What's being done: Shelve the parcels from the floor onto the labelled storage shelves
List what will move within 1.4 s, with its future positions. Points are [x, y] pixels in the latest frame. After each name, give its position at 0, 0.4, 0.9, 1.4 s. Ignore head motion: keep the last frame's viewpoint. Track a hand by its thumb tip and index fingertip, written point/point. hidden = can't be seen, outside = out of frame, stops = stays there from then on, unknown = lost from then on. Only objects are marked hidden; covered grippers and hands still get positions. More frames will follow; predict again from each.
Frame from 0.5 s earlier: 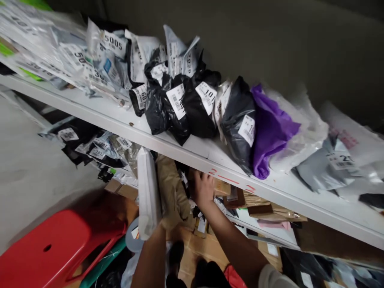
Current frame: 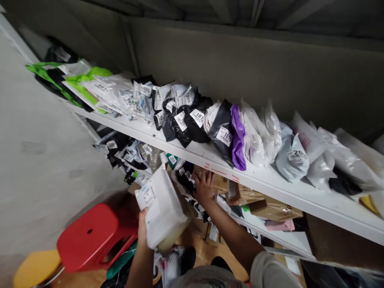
white and tan mailer bundle: [163, 210] [163, 208] [202, 212] [289, 222]
right hand: [193, 191]/[194, 173] [197, 191]/[196, 175] outside/[258, 239] [289, 262]/[298, 266]

